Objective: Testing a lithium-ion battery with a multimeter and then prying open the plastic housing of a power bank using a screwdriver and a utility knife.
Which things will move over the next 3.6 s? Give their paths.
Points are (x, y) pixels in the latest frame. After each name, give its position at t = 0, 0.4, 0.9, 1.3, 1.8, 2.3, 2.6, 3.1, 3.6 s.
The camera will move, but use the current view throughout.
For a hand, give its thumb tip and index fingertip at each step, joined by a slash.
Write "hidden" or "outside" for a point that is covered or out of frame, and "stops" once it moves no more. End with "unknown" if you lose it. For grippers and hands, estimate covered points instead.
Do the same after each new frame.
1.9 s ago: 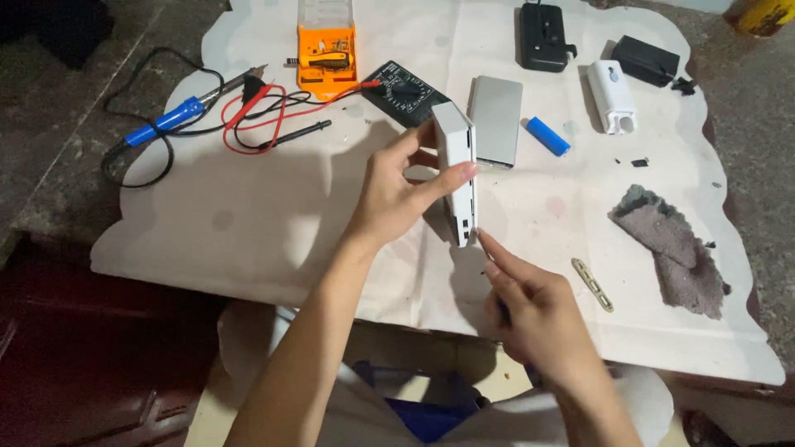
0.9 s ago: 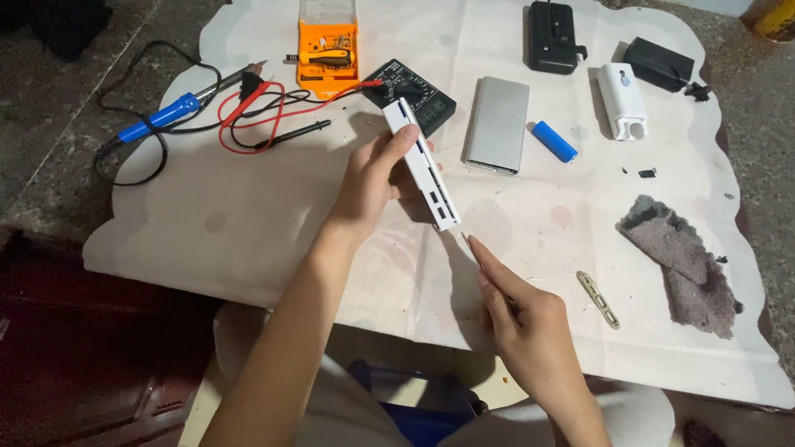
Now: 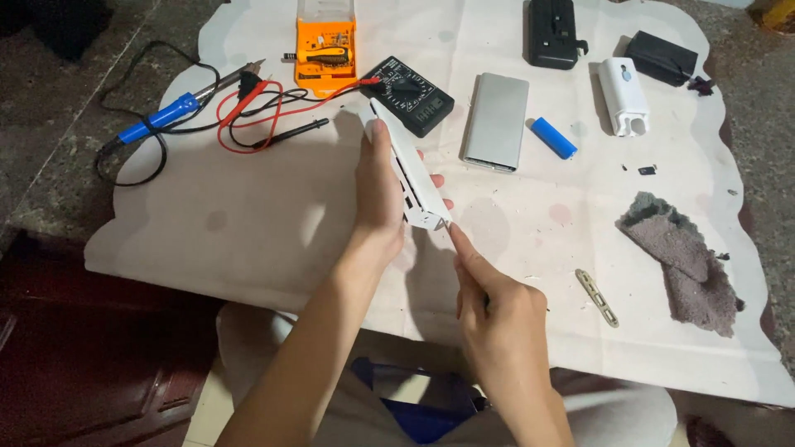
white rectangular power bank: (411, 168) (408, 175) (421, 185) (413, 183) (434, 216) (444, 229) (440, 223) (443, 224) (453, 238)
blue-handled screwdriver: (447, 227) (452, 247) (461, 251) (463, 240) (463, 270) (482, 267) (480, 260) (487, 240) (507, 231)
left hand: (376, 123)/(400, 126) (370, 132)/(396, 133) (394, 140)/(417, 152) (385, 139)/(437, 151) (418, 167)/(486, 177) (427, 172)/(498, 199) (424, 169)/(489, 195) (425, 172)/(489, 195) (439, 179)/(502, 228)
right hand: (464, 271)/(454, 230) (457, 265)/(446, 225) (467, 273)/(460, 226) (491, 293)/(473, 238) (503, 310)/(478, 268) (517, 309)/(495, 263) (507, 301)/(491, 260) (514, 278)/(503, 241) (539, 266)/(522, 231)

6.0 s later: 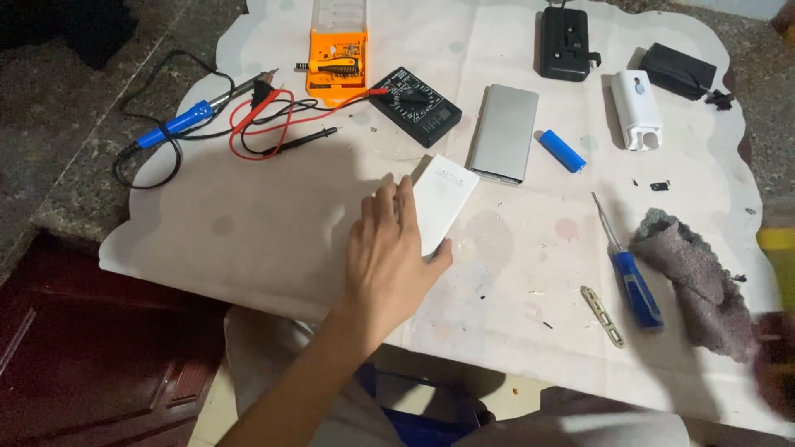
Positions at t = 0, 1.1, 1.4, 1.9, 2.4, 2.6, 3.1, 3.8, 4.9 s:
yellow and black utility knife: hidden (508, 268) (508, 268) (509, 254) (502, 270) (488, 273) (486, 268) (508, 246) (494, 264)
left hand: (446, 238)/(403, 179) (448, 234)/(410, 194) stops

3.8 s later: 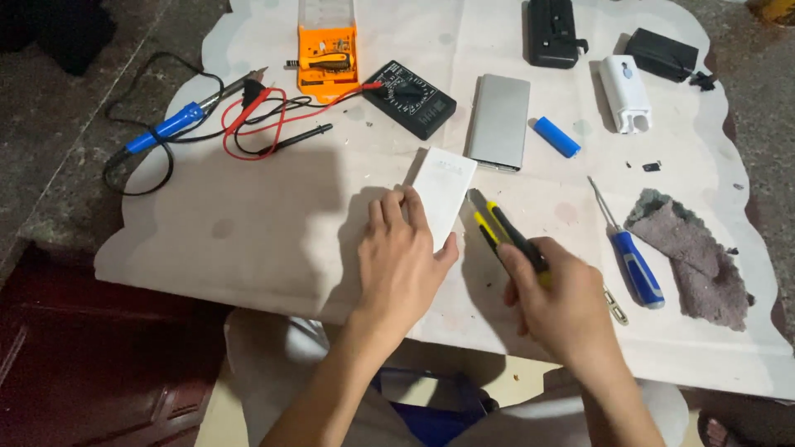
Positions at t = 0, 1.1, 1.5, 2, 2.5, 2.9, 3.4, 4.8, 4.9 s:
white rectangular power bank: (437, 202) (441, 204) (441, 206) (441, 207) (442, 208) (439, 206) (439, 205) (438, 220) (441, 218)
yellow and black utility knife: (509, 238) (497, 257) (501, 257) (504, 295) (487, 296) (482, 295) (491, 318) (498, 358) (501, 360)
left hand: (451, 233)/(405, 191) (453, 239)/(408, 194) (454, 240)/(406, 196) (452, 255)/(413, 199) (444, 271)/(418, 202) (445, 269)/(415, 200) (444, 271)/(414, 200) (387, 215)/(475, 227) (400, 223)/(468, 225)
right hand: (502, 252)/(510, 281) (506, 243)/(482, 290) (500, 254)/(497, 277) (503, 293)/(518, 329) (483, 319)/(500, 317) (478, 311)/(487, 333) (489, 326)/(501, 366) (500, 364)/(483, 370) (505, 364)/(487, 369)

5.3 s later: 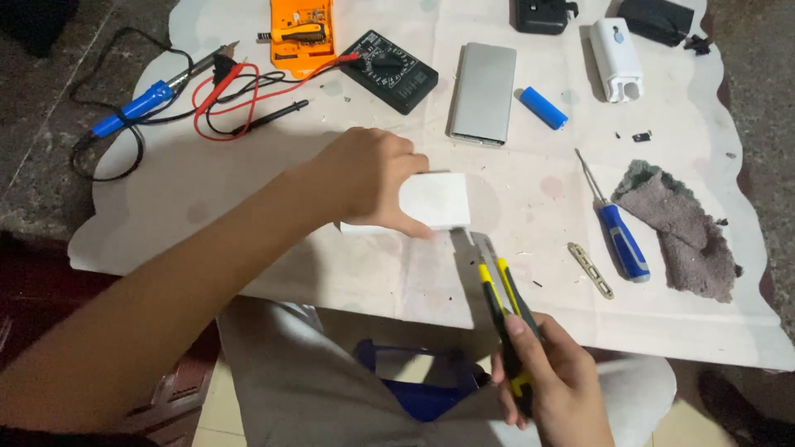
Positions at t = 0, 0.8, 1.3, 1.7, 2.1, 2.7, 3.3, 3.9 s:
yellow and black utility knife: (507, 313) (474, 284) (459, 286) (460, 290) (456, 291) (458, 289) (473, 282) (479, 272)
left hand: (428, 239)/(402, 186) (397, 245)/(371, 197) stops
right hand: (512, 320)/(497, 335) (469, 290)/(467, 320) (458, 298)/(454, 324) (458, 297)/(453, 324) (455, 300)/(449, 323) (461, 302)/(451, 320) (474, 290)/(463, 310) (470, 288)/(473, 306)

